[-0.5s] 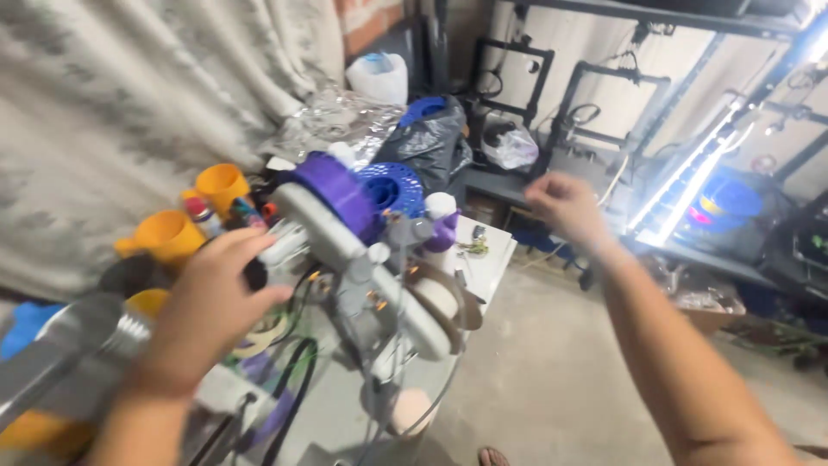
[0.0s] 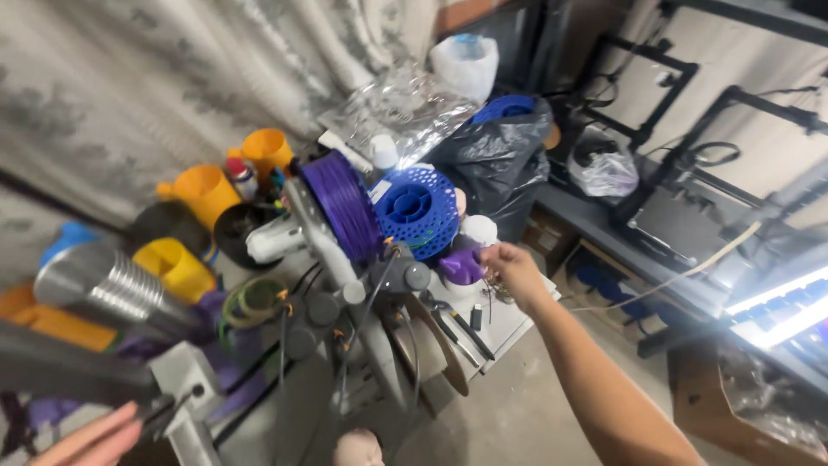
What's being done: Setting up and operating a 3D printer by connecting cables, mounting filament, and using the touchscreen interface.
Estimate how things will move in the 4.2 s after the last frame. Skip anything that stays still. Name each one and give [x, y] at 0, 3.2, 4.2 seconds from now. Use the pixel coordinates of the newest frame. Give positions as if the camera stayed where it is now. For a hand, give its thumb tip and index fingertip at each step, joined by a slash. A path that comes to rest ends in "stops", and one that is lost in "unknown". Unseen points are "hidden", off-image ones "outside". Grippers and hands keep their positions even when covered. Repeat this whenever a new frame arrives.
right hand: [485, 262]/[484, 263] [307, 449]/[299, 427] outside

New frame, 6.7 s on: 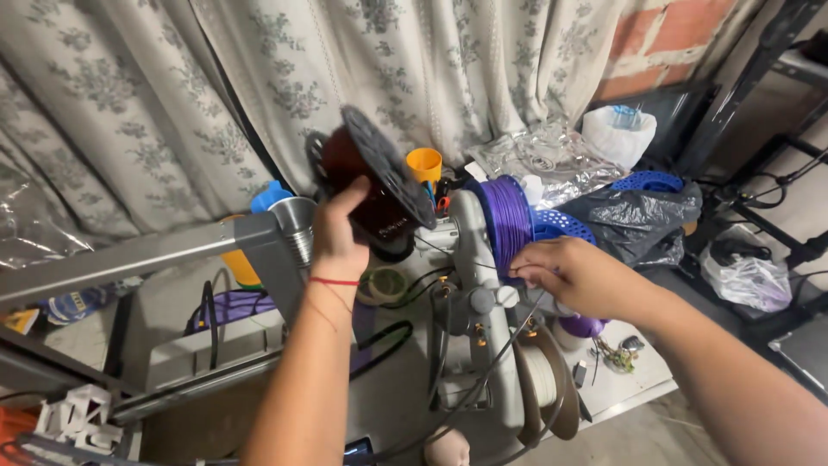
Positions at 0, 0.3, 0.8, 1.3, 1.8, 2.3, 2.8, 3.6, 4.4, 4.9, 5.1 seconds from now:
black spool of brown filament: [370, 179] [398, 110] [467, 128] [450, 160] [373, 170] [377, 220] [389, 244] [404, 238] [422, 235] [443, 243] [443, 245]
left hand: [379, 168]/[371, 163] [344, 143]/[349, 116] [424, 189]/[421, 148] [380, 204]/[387, 183] [369, 184]/[361, 169] [377, 217]/[390, 216] [397, 238]/[409, 246] [414, 233]/[422, 246] [422, 208]/[428, 230] [418, 228]/[430, 234] [422, 231]/[431, 238]
right hand: [518, 273]/[516, 281] [574, 226]/[570, 224] [581, 240]/[526, 246] [545, 185]/[562, 210] [384, 190]/[456, 190] [422, 210]/[411, 225] [397, 198]/[404, 207] [433, 196]/[442, 201] [449, 193]/[449, 204] [457, 194]/[455, 207] [456, 197]/[453, 209]

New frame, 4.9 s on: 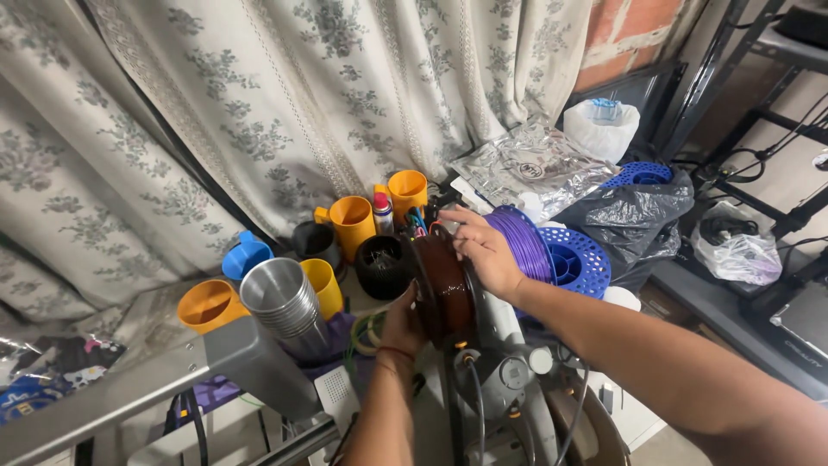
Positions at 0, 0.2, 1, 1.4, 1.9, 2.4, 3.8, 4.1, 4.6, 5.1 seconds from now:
black spool of brown filament: [444, 285] [443, 286] [439, 286] [436, 287] [431, 285] [427, 292] [432, 286] stops
left hand: [414, 273]/[428, 276] [418, 275]/[429, 278] [479, 288]/[469, 247] [500, 320]/[503, 306] [455, 294]/[418, 274] [438, 335]/[419, 298] [439, 365]/[446, 359] [447, 371]/[454, 368] [451, 364]/[465, 357] [452, 358]/[454, 345]
right hand: [458, 244]/[458, 258] [457, 248]/[457, 261] [466, 274]/[457, 264] [487, 317]/[492, 311] [479, 315]/[495, 316] [452, 336]/[459, 325] [460, 359]/[442, 351] [504, 453]/[439, 367] [485, 436]/[441, 352] [490, 429]/[448, 349]

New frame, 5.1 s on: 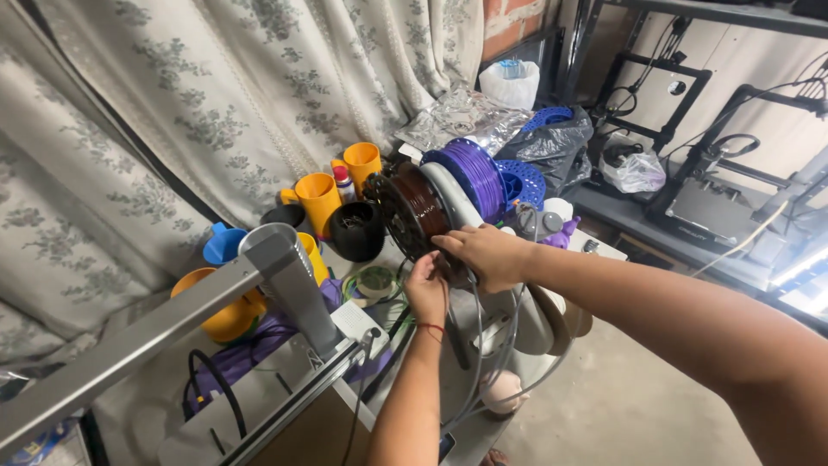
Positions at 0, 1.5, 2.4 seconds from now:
right hand: [482, 288]/[438, 241] [487, 301]/[434, 236] [502, 263]/[462, 212]

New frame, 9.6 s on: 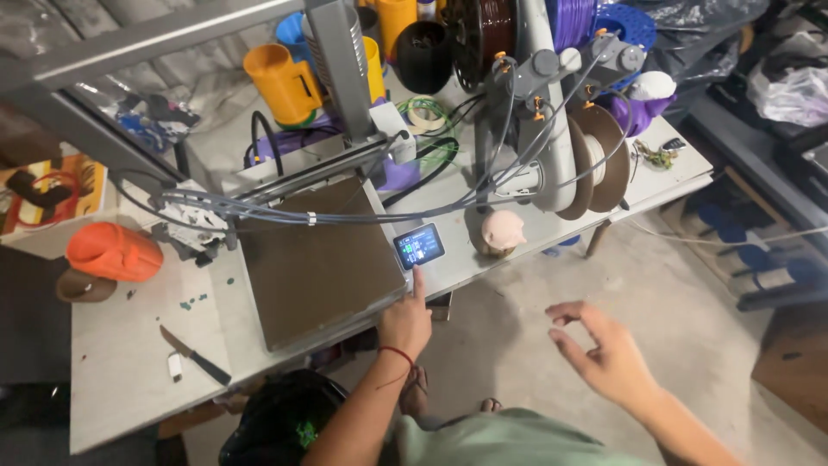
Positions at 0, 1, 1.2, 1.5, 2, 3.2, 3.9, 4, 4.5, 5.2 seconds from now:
left hand: [429, 312]/[416, 267] [434, 299]/[416, 256] [431, 293]/[412, 252] [434, 290]/[412, 251] [435, 290]/[413, 252] [448, 290]/[435, 250] [451, 308]/[436, 267] [451, 308]/[435, 267] [440, 299]/[418, 259] [429, 299]/[410, 261]
right hand: [554, 336]/[551, 315] [600, 351]/[597, 329] [597, 348]/[593, 327] [592, 345]/[589, 323] [587, 341]/[584, 316] [594, 341]/[592, 316] stops

